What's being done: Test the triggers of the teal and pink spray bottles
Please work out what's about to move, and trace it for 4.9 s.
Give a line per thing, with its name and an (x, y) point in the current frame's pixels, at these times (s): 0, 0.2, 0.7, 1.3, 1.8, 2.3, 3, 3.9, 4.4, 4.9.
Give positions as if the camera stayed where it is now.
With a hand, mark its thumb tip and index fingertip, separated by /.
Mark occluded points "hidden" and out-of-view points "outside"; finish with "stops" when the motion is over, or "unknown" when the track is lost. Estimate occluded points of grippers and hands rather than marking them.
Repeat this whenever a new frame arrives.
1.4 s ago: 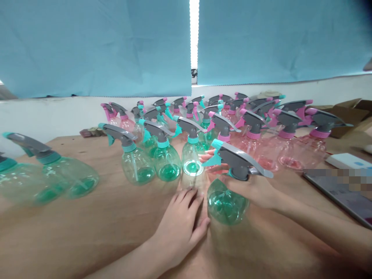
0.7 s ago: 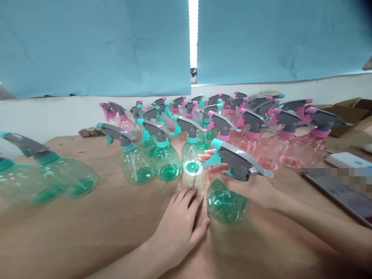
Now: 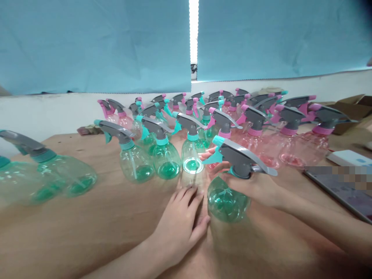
right hand: (223, 178)/(214, 172) (224, 177)/(216, 173) (228, 177)/(238, 177) (225, 175)/(212, 164) (224, 173)/(216, 167) (222, 172)/(211, 163) (227, 173)/(221, 168) (227, 174)/(218, 169) (230, 172)/(227, 170) (227, 173)/(215, 160)

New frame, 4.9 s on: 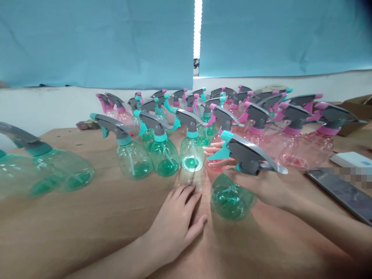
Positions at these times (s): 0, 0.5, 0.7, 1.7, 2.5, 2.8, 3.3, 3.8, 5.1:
teal spray bottle with grey head: (238, 184) (237, 184) (238, 184) (237, 184) (238, 183) (237, 183) (237, 183) (239, 184) (229, 182)
right hand: (225, 172)/(214, 158) (226, 171)/(210, 156) (226, 171)/(209, 156) (226, 170)/(222, 167) (228, 172)/(218, 166) (229, 173)/(234, 173) (225, 172)/(208, 154) (227, 172)/(210, 154) (222, 170)/(208, 166)

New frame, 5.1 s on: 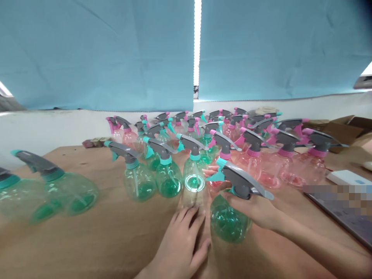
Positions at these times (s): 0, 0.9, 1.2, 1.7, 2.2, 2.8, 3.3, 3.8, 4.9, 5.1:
teal spray bottle with grey head: (234, 206) (234, 205) (233, 203) (233, 202) (234, 204) (215, 212) (97, 220) (103, 193) (105, 179) (105, 179)
left hand: (204, 240)/(207, 215) (205, 240)/(207, 214) (205, 240)/(207, 214) (204, 238)/(207, 213) (206, 235)/(208, 213) (197, 253)/(196, 219) (90, 254)/(81, 222) (77, 244)/(80, 220) (112, 241)/(122, 227) (110, 249)/(121, 233)
right hand: (227, 194)/(212, 189) (225, 193)/(218, 193) (227, 194)/(216, 186) (225, 192)/(212, 180) (216, 195)/(213, 166) (217, 223)/(219, 200) (82, 237)/(110, 205) (87, 203)/(113, 182) (128, 190)/(149, 167) (124, 188)/(147, 170)

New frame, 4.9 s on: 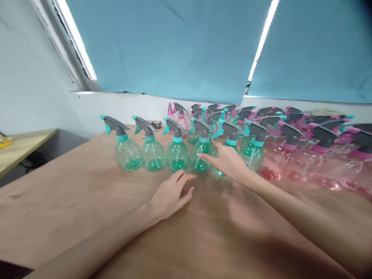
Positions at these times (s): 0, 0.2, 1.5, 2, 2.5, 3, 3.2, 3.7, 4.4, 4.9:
teal spray bottle with grey head: (202, 149) (202, 149) (333, 207) (333, 192) (335, 187) (341, 186) (335, 185) (328, 185) stops
left hand: (189, 188)/(195, 180) (192, 191)/(198, 182) (332, 249)/(310, 186) (283, 218)/(281, 189) (260, 206)/(261, 187) stops
right hand: (201, 154)/(211, 142) (197, 152)/(207, 144) (332, 196)/(310, 169) (310, 177)/(299, 170) (322, 174)/(305, 165) (324, 175)/(315, 168) (317, 175)/(304, 158) (305, 176)/(300, 164) (311, 175)/(302, 163) (313, 174)/(303, 168)

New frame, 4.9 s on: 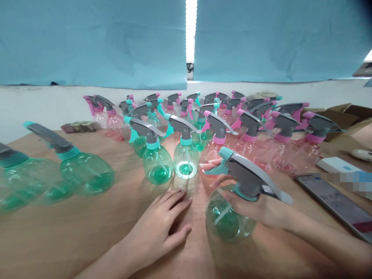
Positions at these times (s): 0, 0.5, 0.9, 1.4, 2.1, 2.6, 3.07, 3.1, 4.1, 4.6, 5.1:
teal spray bottle with grey head: (235, 203) (236, 202) (240, 200) (245, 203) (239, 200) (238, 199) (238, 200) (238, 200) (238, 199) (238, 199) (241, 201)
right hand: (223, 191)/(211, 186) (222, 190)/(211, 180) (230, 191)/(217, 184) (232, 190)/(231, 193) (223, 188)/(214, 177) (219, 186)/(218, 182) (219, 186)/(224, 184) (220, 186)/(225, 184) (219, 186)/(223, 188) (221, 189)/(220, 189) (221, 188)/(222, 193)

